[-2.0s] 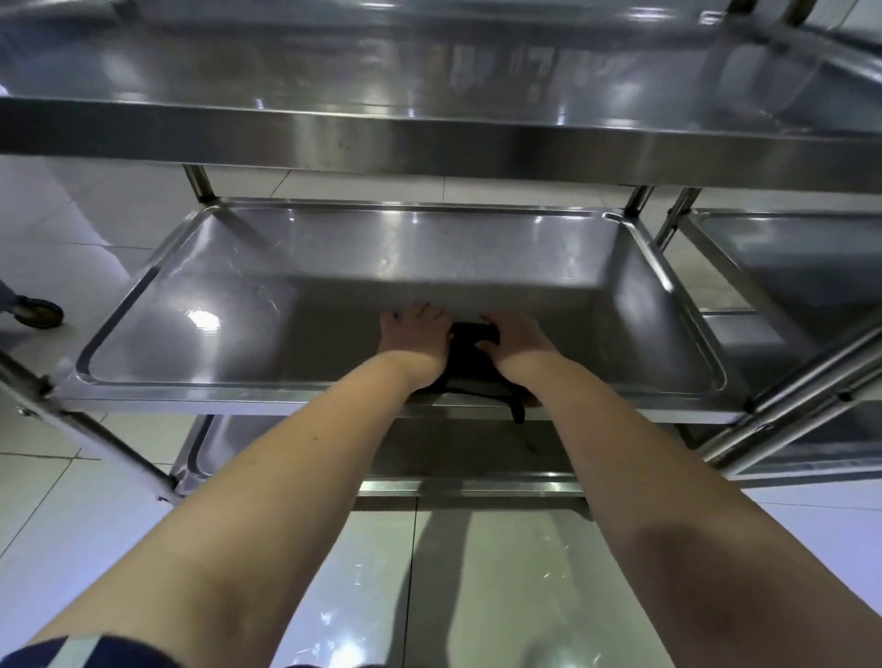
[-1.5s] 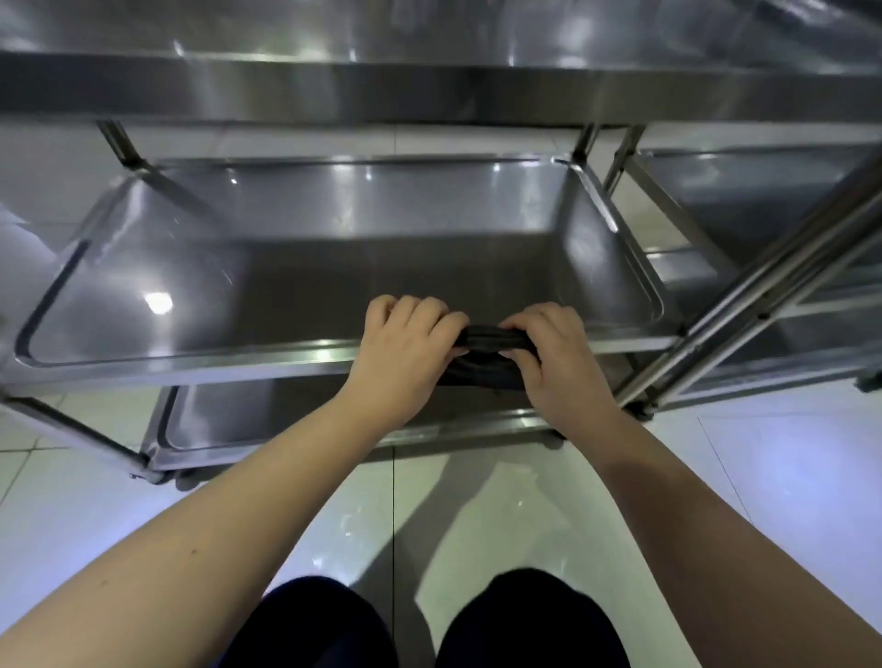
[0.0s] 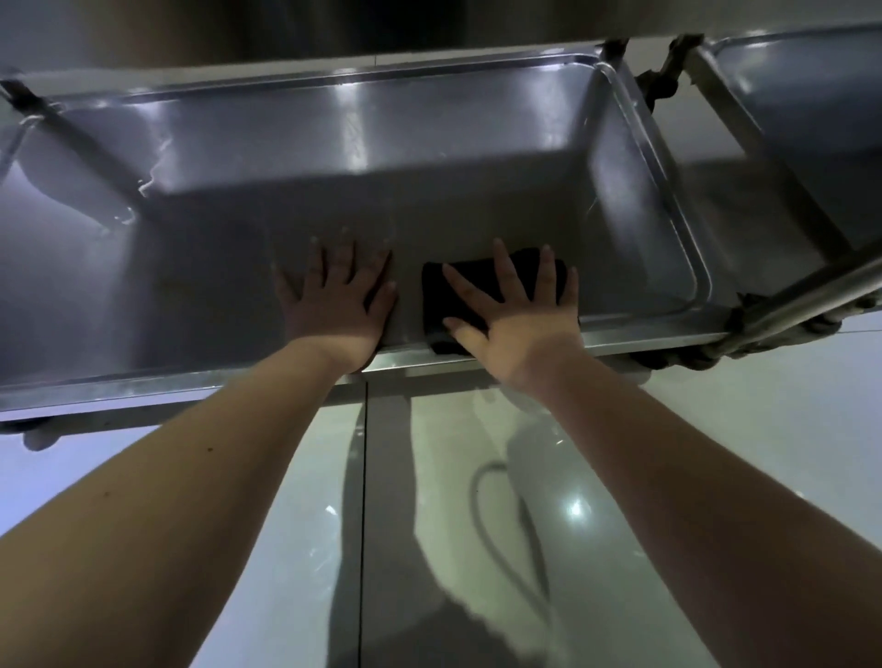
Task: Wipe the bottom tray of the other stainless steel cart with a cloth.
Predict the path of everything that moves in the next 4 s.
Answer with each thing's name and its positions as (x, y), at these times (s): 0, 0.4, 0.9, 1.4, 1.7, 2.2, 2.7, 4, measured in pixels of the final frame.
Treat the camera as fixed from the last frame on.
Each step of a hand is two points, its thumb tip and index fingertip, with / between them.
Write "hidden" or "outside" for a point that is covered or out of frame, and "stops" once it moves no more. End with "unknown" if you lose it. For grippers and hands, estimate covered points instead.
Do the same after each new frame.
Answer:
black cloth: (496, 302) (481, 197) (464, 223) (585, 178) (416, 207) (485, 247) (491, 287) (355, 302)
left hand: (388, 283)/(383, 241) (387, 282)/(382, 237) (385, 282)/(375, 235) (390, 282)/(376, 234) (387, 283)/(369, 237) (387, 282)/(369, 235) (377, 284)/(369, 239) (235, 293)/(232, 249)
right hand: (448, 315)/(452, 261) (436, 203)/(449, 162) (413, 221)/(424, 177) (549, 172)/(572, 139) (400, 215)/(402, 175) (447, 263)/(447, 219) (470, 303)/(469, 255) (314, 318)/(316, 269)

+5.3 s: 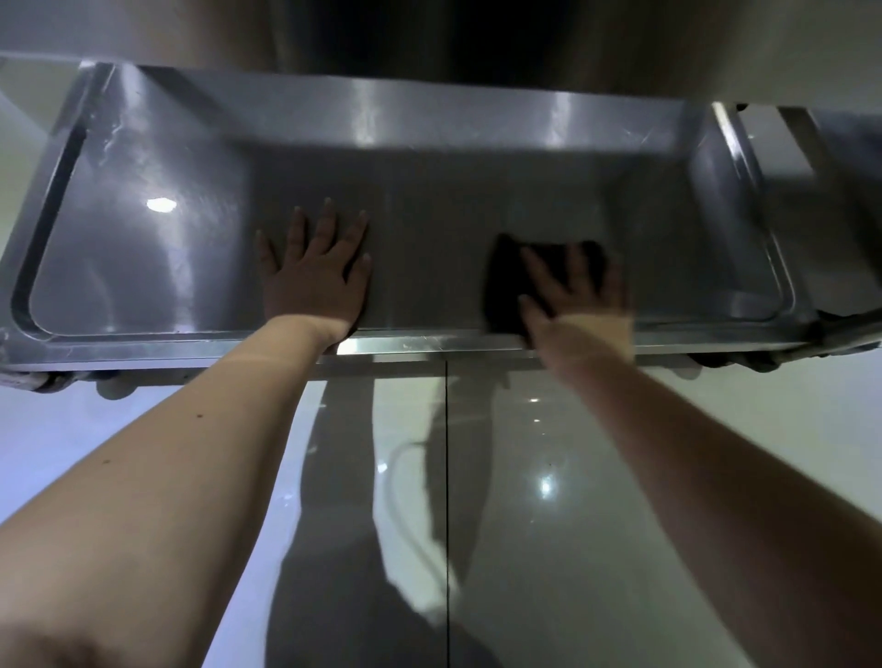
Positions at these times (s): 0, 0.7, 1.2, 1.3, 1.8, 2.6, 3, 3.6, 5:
black cloth: (549, 288) (448, 189) (477, 284) (476, 282) (374, 285) (344, 189) (314, 305) (323, 273) (204, 286)
left hand: (360, 253)/(359, 210) (355, 256)/(344, 208) (355, 255)/(344, 205) (353, 254)/(344, 205) (340, 261)/(341, 214) (398, 177)/(378, 134) (378, 301)/(365, 253) (368, 278)/(355, 224) (265, 291)/(262, 237)
right hand: (542, 297)/(548, 251) (415, 187)/(424, 148) (444, 293)/(446, 245) (441, 292)/(445, 244) (398, 259)/(408, 222) (431, 276)/(435, 231) (431, 281)/(436, 235) (430, 271)/(436, 226) (321, 255)/(321, 210)

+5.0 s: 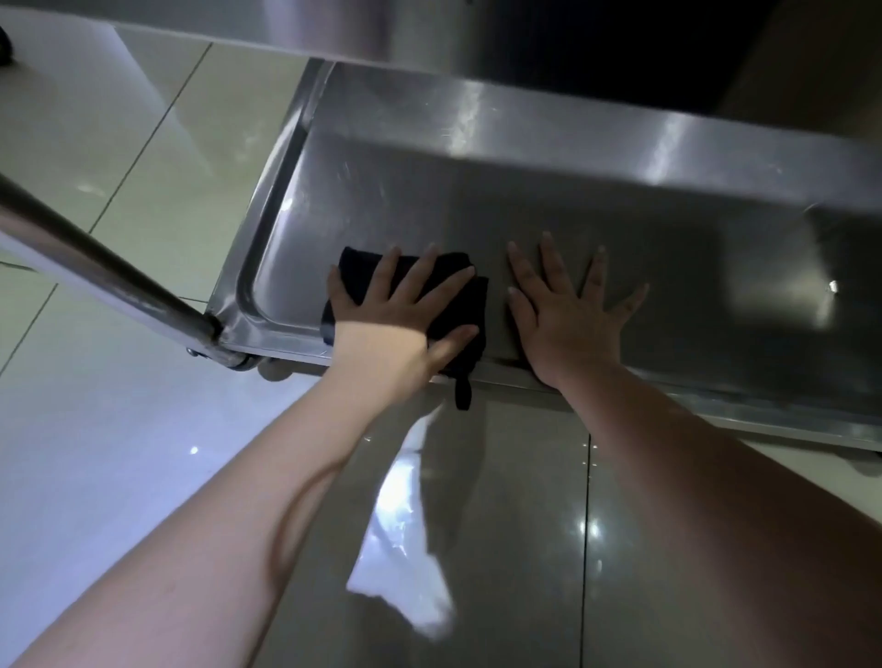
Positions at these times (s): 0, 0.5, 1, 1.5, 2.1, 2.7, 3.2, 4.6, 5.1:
black cloth: (405, 307) (429, 197) (310, 283) (319, 281) (340, 298) (329, 300) (643, 340) (854, 351) (799, 349)
left hand: (468, 322)/(463, 264) (487, 196)/(471, 154) (369, 288)/(357, 233) (378, 276)/(359, 222) (396, 307)/(388, 249) (384, 308)/(376, 251) (699, 364)/(690, 302) (682, 312)/(676, 265) (669, 315)/(677, 268)
right hand: (514, 288)/(518, 242) (514, 284)/(520, 240) (503, 281)/(516, 240) (445, 295)/(460, 244) (449, 288)/(463, 240) (726, 337)/(727, 297) (736, 338)/(739, 293) (845, 349)/(854, 300) (761, 366)/(760, 311)

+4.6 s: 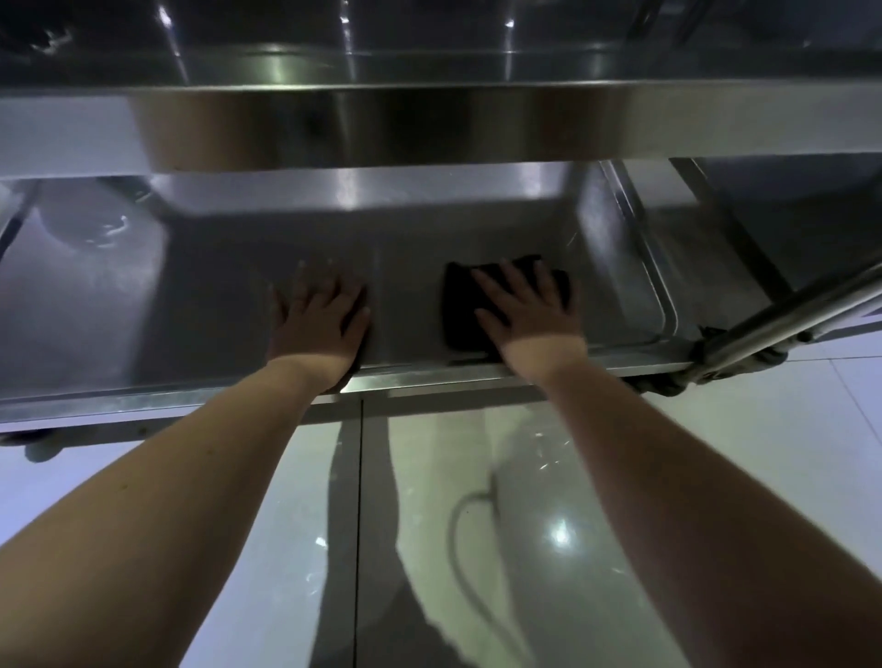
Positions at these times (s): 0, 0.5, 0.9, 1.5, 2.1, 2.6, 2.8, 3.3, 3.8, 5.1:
black cloth: (507, 309) (450, 317) (617, 308) (594, 251) (598, 255) (552, 221) (534, 179) (566, 322) (470, 185) (385, 187)
left hand: (359, 309)/(355, 272) (356, 314)/(356, 274) (424, 282)/(408, 271) (510, 296)/(500, 253) (515, 294)/(502, 250) (497, 286)/(486, 239) (495, 290)/(476, 244) (433, 277)/(425, 234) (397, 292)/(391, 252) (309, 289)/(296, 250)
right hand: (497, 309)/(496, 268) (417, 339)/(417, 293) (590, 318)/(595, 273) (556, 253)/(565, 216) (561, 264)/(567, 225) (522, 215)/(524, 182) (501, 189)/(508, 161) (538, 351)/(526, 304) (432, 194)/(440, 165) (340, 200)/(350, 170)

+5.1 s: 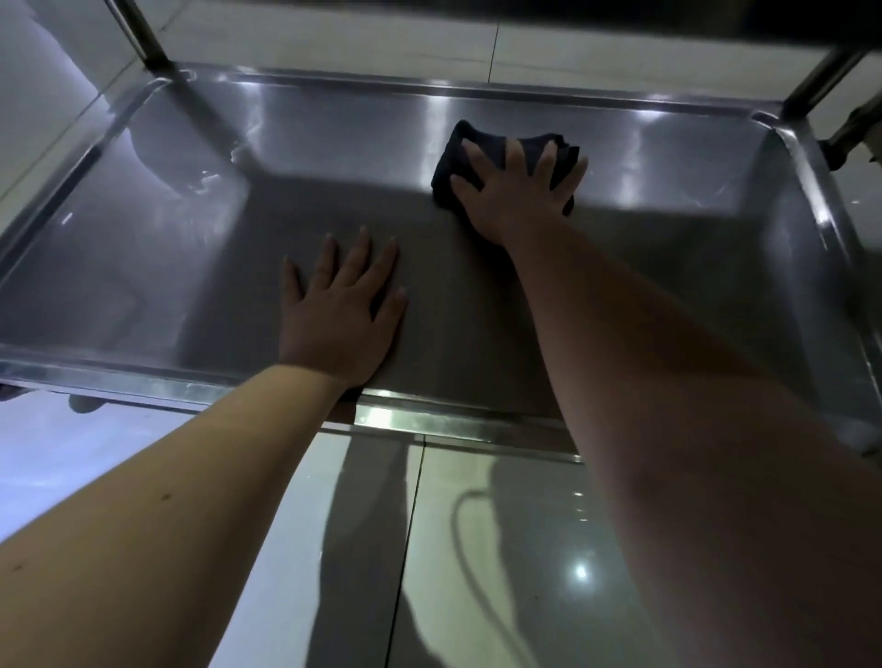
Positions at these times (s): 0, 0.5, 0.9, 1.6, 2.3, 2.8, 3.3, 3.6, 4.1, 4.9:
black cloth: (506, 171) (494, 354) (387, 274) (344, 332) (325, 167) (248, 331) (214, 261) (244, 167) (112, 314) (135, 183)
left hand: (397, 285)/(390, 234) (324, 263)/(327, 223) (275, 269)/(280, 224) (251, 261)/(261, 220) (163, 256)/(176, 214) (138, 247)/(155, 213) (260, 251)/(260, 202) (292, 164)/(289, 132) (145, 331)/(152, 271) (180, 191)/(184, 152)
right hand: (451, 180)/(468, 144) (441, 385)/(447, 319) (327, 267)/(339, 220) (272, 363)/(288, 306) (258, 176)/(284, 144) (271, 266)/(288, 220) (289, 306)/(306, 257) (265, 321)/(281, 260) (266, 322)/(280, 263) (268, 313)/(273, 260)

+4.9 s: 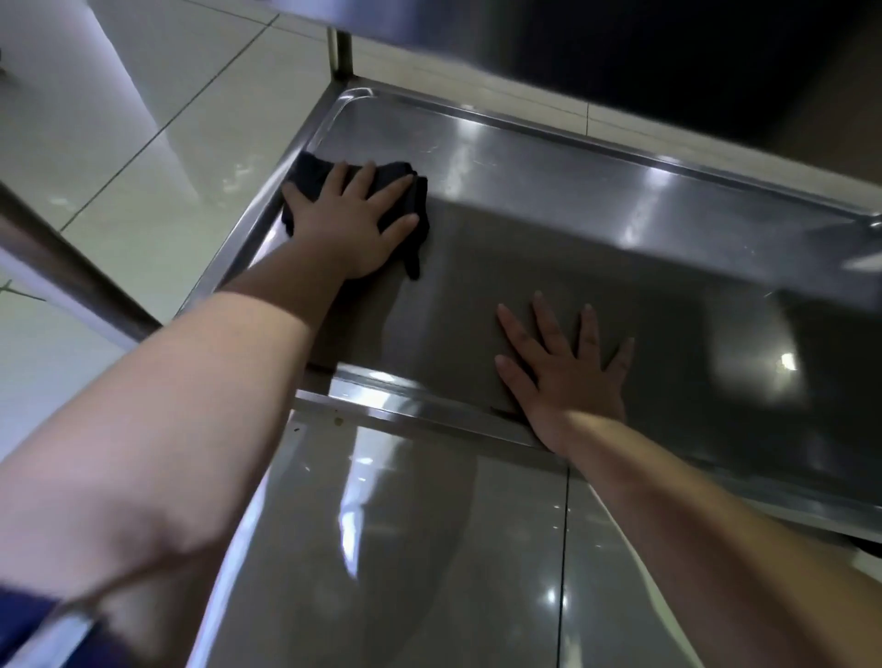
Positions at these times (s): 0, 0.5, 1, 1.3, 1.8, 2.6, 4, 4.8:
black cloth: (356, 207) (482, 349) (534, 376) (577, 396) outside hidden hidden hidden
left hand: (411, 223)/(403, 183) (549, 378)/(543, 318) (514, 343)/(528, 300) (578, 371)/(572, 325) outside unknown
right hand: (503, 356)/(505, 305) (585, 330)/(582, 298) (562, 354)/(565, 309) (603, 373)/(616, 327) outside unknown

